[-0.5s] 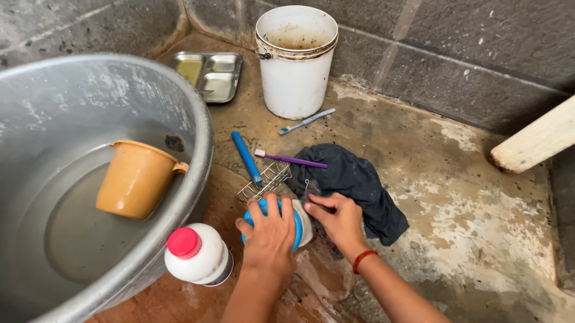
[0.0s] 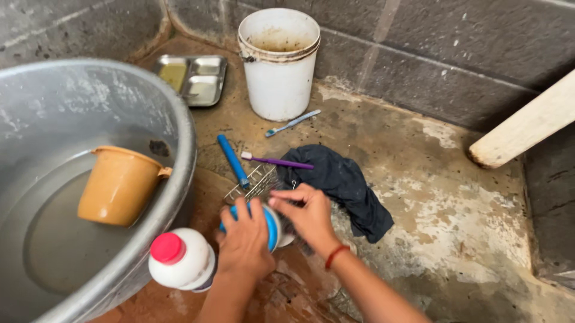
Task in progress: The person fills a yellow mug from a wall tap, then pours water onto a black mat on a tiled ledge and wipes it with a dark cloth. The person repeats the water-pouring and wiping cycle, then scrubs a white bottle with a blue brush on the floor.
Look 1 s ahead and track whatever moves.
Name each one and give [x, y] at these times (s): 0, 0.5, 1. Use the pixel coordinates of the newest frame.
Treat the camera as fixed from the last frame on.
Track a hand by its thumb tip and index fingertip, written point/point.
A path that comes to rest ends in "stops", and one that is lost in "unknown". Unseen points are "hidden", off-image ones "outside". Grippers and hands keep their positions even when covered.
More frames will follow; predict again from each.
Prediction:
white jar with blue lid: [262, 225] [277, 222] [267, 232]
steel wool scrubber: [281, 203] [308, 225] [291, 210]
left hand: [265, 256]/[255, 204] [301, 244]/[259, 201] [259, 258]/[268, 206]
right hand: [276, 202]/[278, 191] [298, 207]/[302, 197] [283, 212]/[283, 198]

